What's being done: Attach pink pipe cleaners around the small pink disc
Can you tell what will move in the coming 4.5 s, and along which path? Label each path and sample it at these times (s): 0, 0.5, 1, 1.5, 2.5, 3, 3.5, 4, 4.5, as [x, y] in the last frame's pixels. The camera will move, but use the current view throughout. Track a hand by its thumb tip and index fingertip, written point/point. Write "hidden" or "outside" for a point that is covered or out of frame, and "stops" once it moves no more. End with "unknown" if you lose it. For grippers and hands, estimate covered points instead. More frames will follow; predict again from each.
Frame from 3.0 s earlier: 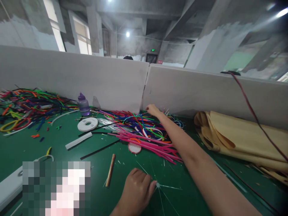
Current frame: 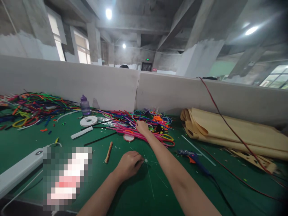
small hub with thin white wire spokes: [146, 160] [144, 152] [147, 149] [153, 142] [150, 145] stops
light pink pipe cleaner: hidden [143, 130] [144, 140] [147, 138] [173, 139] [175, 140] [173, 142] [172, 149] [172, 149]
left hand: [142, 160]/[143, 161] [140, 155]/[142, 153] [138, 151]/[140, 147] [153, 143]/[152, 142] [150, 144]/[146, 145] [150, 145]/[146, 143] [150, 144]/[143, 144] [148, 141]/[147, 139] [148, 142]/[146, 135]
right hand: [137, 125]/[136, 124] [148, 132]/[146, 130] [149, 149]/[149, 148] [155, 142]/[153, 142] [172, 137]/[165, 136] [171, 138]/[167, 139] [166, 140]/[161, 138] [156, 144]/[152, 143] [157, 142]/[153, 143]

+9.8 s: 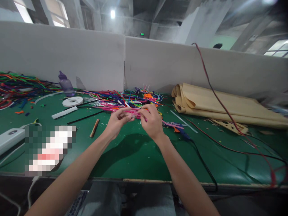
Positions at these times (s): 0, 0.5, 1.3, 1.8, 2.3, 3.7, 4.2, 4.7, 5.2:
light pink pipe cleaner: [161, 121] [162, 121] [161, 121] [163, 101] [158, 104] [146, 122] [141, 122] [140, 122] [146, 140]
left hand: [132, 116]/[132, 109] [134, 118]/[132, 112] [134, 117]/[133, 112] [136, 119]/[135, 116] [130, 115]/[130, 111] [131, 114]/[131, 111] [130, 114]/[129, 111] [131, 114]/[130, 111] [132, 115]/[131, 116]
right hand: [143, 113]/[137, 114] [142, 113]/[137, 114] [142, 113]/[137, 114] [159, 103]/[154, 102] [158, 105]/[156, 105] [138, 118]/[130, 112] [136, 118]/[129, 112] [134, 116]/[132, 113] [135, 115]/[134, 116]

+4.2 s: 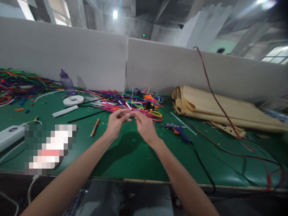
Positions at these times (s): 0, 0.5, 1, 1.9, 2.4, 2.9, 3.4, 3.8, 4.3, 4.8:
small hub with thin white wire spokes: [131, 113] [131, 113] [134, 115] [135, 115] [135, 115] [135, 116] [132, 113] [131, 116] [125, 109] [125, 113]
light pink pipe cleaner: [142, 123] [141, 123] [147, 141] [147, 139] [148, 139] [149, 141] [142, 118] [142, 119] [145, 127] [146, 129]
left hand: [131, 115]/[130, 111] [132, 115]/[131, 111] [134, 116]/[132, 116] [135, 116]/[134, 115] [134, 115]/[134, 115] [135, 116]/[134, 116] [131, 113]/[130, 112] [130, 114]/[129, 114] [124, 109]/[122, 108] [125, 111]/[124, 109]
right hand: [137, 118]/[130, 113] [135, 117]/[133, 114] [136, 115]/[135, 117] [137, 114]/[136, 117] [137, 115]/[136, 117] [137, 115]/[136, 118] [139, 114]/[138, 116] [139, 118]/[137, 121] [131, 119]/[127, 113] [126, 124]/[121, 119]

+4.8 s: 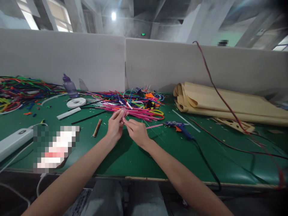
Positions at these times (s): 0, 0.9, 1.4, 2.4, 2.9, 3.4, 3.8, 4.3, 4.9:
small hub with thin white wire spokes: [125, 112] [134, 111] [137, 110] [133, 112] [134, 114] [135, 113] [133, 112] stops
light pink pipe cleaner: [147, 128] [140, 119] [145, 113] [162, 122] [162, 122] [162, 123] [161, 123] [160, 125] [146, 120]
left hand: [125, 110]/[124, 109] [133, 115]/[133, 112] [132, 114]/[128, 107] [132, 113]/[132, 113] [134, 115]/[134, 115] [135, 115]/[135, 116] [133, 114]/[133, 114] [130, 113]/[130, 112] [131, 114]/[132, 116]
right hand: [127, 124]/[121, 118] [135, 112]/[133, 113] [141, 110]/[138, 111] [136, 115]/[134, 116] [136, 116]/[135, 118] [137, 116]/[136, 117] [138, 114]/[136, 114] [135, 116]/[134, 117] [139, 118]/[139, 120]

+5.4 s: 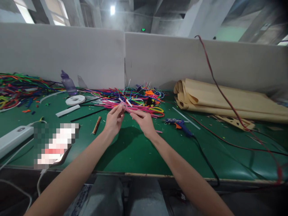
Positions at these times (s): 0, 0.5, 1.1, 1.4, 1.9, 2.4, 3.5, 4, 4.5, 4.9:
small hub with thin white wire spokes: [123, 105] [125, 106] [126, 107] [130, 108] [140, 106] [134, 109] [132, 110] [131, 110] [132, 109] [135, 110]
light pink pipe cleaner: [142, 120] [140, 123] [151, 127] [151, 132] [160, 129] [162, 124] [158, 121] [158, 122] [160, 122] [161, 125]
left hand: [123, 105]/[123, 106] [126, 108]/[125, 106] [124, 107]/[126, 107] [131, 110]/[130, 108] [136, 112]/[138, 105] [133, 111]/[131, 103] [133, 112]/[132, 111] [131, 111]/[130, 110] [132, 111]/[131, 110] [134, 112]/[135, 109]
right hand: [130, 113]/[128, 110] [126, 120]/[121, 114] [130, 118]/[125, 115] [131, 114]/[132, 113] [142, 106]/[141, 108] [142, 108]/[138, 109] [137, 112]/[132, 111] [137, 113]/[133, 113] [135, 112]/[135, 115] [138, 110]/[135, 113]

